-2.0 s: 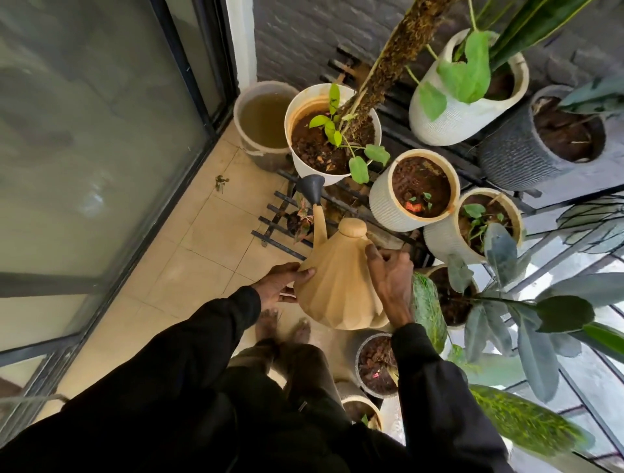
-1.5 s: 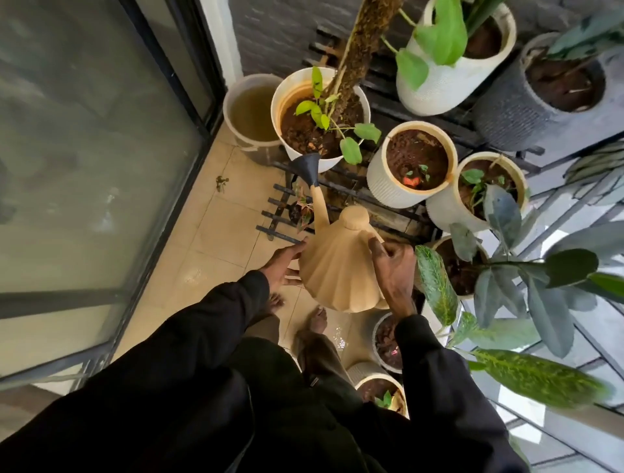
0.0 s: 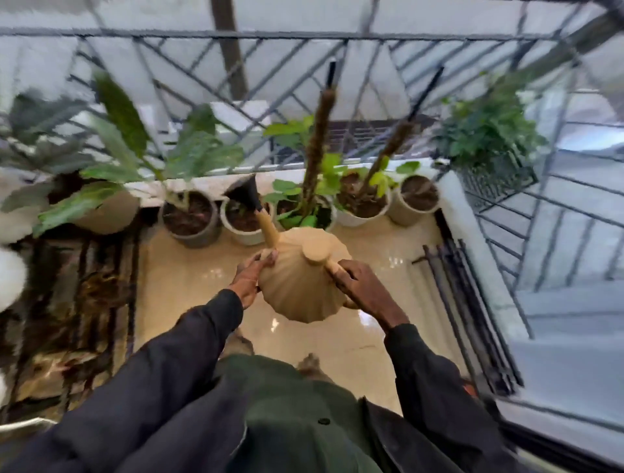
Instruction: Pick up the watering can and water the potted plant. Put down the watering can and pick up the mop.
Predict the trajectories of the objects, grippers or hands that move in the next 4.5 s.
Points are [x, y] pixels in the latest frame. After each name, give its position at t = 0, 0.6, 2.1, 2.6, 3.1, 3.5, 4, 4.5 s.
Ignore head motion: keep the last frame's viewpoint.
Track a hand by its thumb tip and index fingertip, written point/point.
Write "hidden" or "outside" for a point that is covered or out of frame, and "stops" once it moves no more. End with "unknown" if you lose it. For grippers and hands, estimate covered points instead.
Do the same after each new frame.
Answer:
beige watering can: [304, 273] [429, 293] [463, 316] [487, 312] stops
gray and orange string mop: hidden [573, 435] [573, 435] [573, 435] [573, 435] [573, 435] outside outside
left hand: [279, 253]/[275, 251] [463, 263]/[450, 258] [477, 292]/[473, 290] [507, 299]/[503, 304] outside outside outside outside
right hand: [332, 263]/[341, 285] [502, 310]/[500, 315] [500, 325]/[499, 324] [527, 331]/[526, 330] outside outside outside outside

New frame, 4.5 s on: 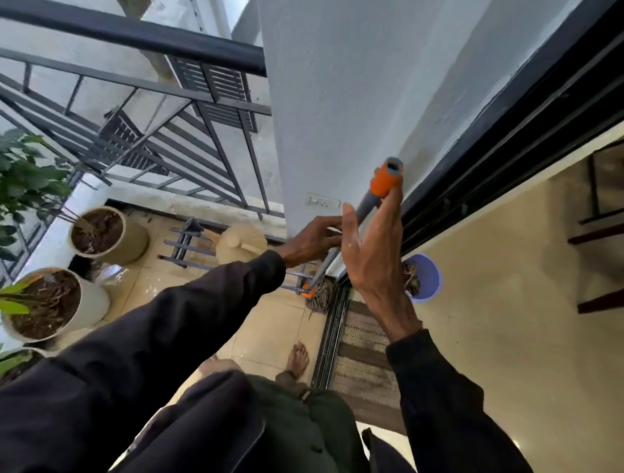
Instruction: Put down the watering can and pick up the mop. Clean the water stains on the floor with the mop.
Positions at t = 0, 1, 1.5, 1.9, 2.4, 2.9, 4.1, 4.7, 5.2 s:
gray and orange string mop: [341, 242] [324, 246] [269, 268] [215, 282] [192, 276] [183, 262] [191, 261] [178, 276] [186, 259]
left hand: [345, 237]/[345, 240] [310, 267]/[310, 261] [226, 282]/[235, 269] [150, 294]/[153, 289] [99, 302]/[105, 283] [82, 275]/[88, 278] [93, 280]/[94, 278] [84, 298]/[82, 291] [91, 274]/[95, 271]
right hand: [348, 203]/[387, 172] [325, 133]/[310, 177] [208, 248]/[210, 283] [90, 276]/[103, 294] outside outside outside outside outside

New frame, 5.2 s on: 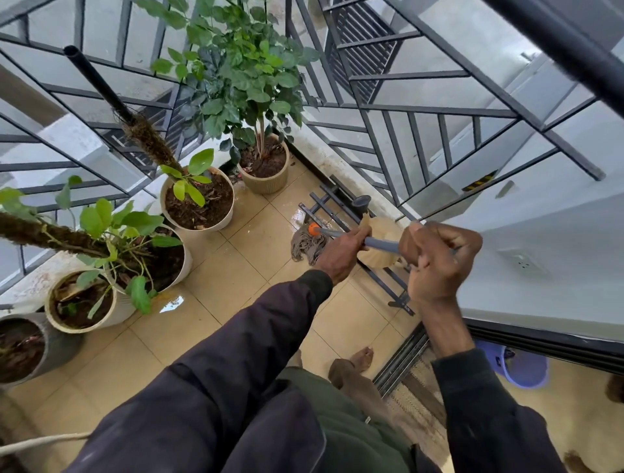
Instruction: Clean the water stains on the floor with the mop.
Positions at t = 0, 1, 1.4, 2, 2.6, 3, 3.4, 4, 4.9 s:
gray and orange string mop: [364, 241] [317, 176] [334, 123] [347, 106] [356, 43] [353, 30] [356, 47] [329, 86] [271, 157]
left hand: [361, 242]/[367, 241] [313, 189]/[323, 181] [331, 144]/[337, 141] [338, 135]/[341, 133] [340, 87]/[354, 71] [349, 68]/[353, 65] [350, 86]/[356, 80] [325, 120]/[326, 112] [276, 188]/[279, 175]
right hand: [406, 224]/[412, 256] [350, 136]/[362, 156] [372, 45]/[385, 60] outside/[430, 4] outside outside outside outside [295, 46]/[316, 46]

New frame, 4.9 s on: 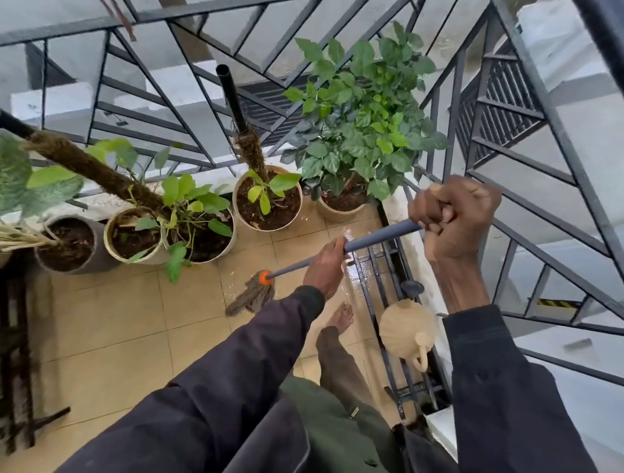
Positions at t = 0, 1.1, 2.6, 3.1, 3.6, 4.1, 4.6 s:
gray and orange string mop: [343, 248] [341, 211] [343, 210] [342, 234] [346, 189] [332, 226] [347, 200]
left hand: [335, 259]/[345, 248] [345, 214]/[344, 215] [347, 216]/[347, 216] [343, 240]/[348, 236] [348, 197]/[354, 194] [336, 231]/[336, 228] [359, 204]/[354, 199]
right hand: [424, 188]/[448, 209] [396, 144]/[404, 163] [405, 137]/[410, 150] [427, 149]/[444, 172] [400, 148]/[397, 163] [394, 151]/[402, 166] [437, 76]/[451, 106]

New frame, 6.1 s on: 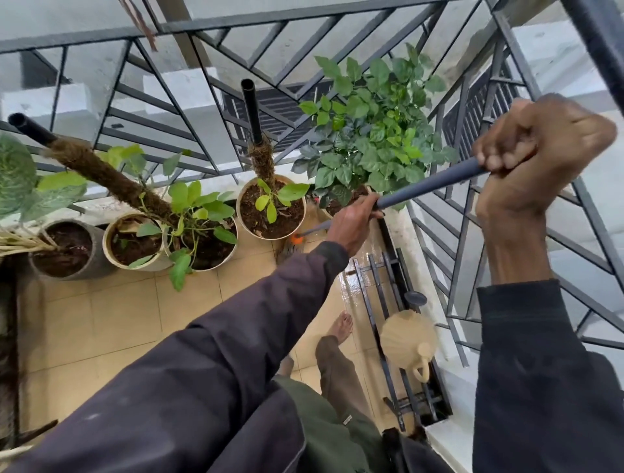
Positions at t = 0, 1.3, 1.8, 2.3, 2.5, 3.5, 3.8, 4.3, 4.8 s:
gray and orange string mop: [374, 205] [340, 244] [370, 195] [358, 224] [331, 251] [257, 236] [245, 222] [242, 297] [242, 228]
left hand: [371, 213]/[375, 203] [336, 250]/[340, 246] [366, 203]/[369, 198] [350, 228]/[358, 223] [326, 254]/[335, 244] [260, 238]/[265, 231] [257, 223]/[256, 217] [251, 293]/[249, 276] [256, 229]/[258, 214]
right hand: [506, 103]/[512, 140] [424, 164]/[433, 180] [449, 144]/[451, 163] [440, 159]/[444, 180] [410, 186]/[414, 205] [269, 196]/[279, 227] [241, 146]/[255, 174] [269, 216]/[271, 237] [245, 167]/[255, 193]

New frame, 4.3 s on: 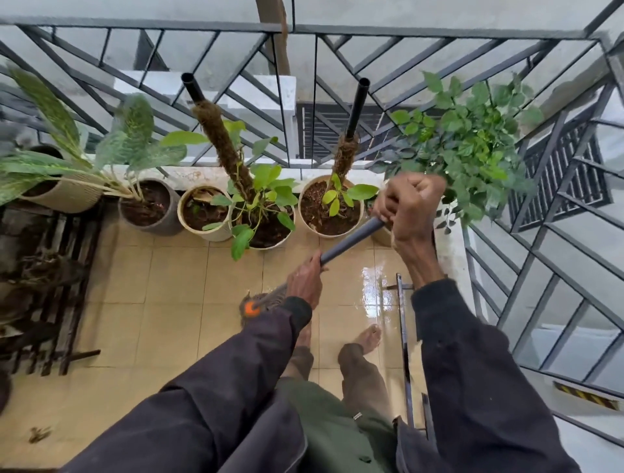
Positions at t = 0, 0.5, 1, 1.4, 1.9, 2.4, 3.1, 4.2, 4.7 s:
gray and orange string mop: [321, 260] [337, 199] [324, 239] [325, 228] [323, 177] [324, 209] [335, 174] [311, 251] [302, 277]
left hand: [317, 267]/[318, 252] [336, 209]/[341, 197] [325, 248]/[326, 238] [328, 236]/[327, 224] [328, 189]/[329, 180] [326, 218]/[326, 213] [339, 187]/[339, 179] [313, 251]/[314, 237] [305, 274]/[306, 263]
right hand: [381, 184]/[386, 198] [381, 135]/[379, 160] [380, 157]/[384, 171] [381, 135]/[387, 151] [339, 96]/[346, 123] [361, 110]/[365, 126] [381, 68]/[383, 85] [371, 184]/[375, 209] [352, 239]/[357, 262]

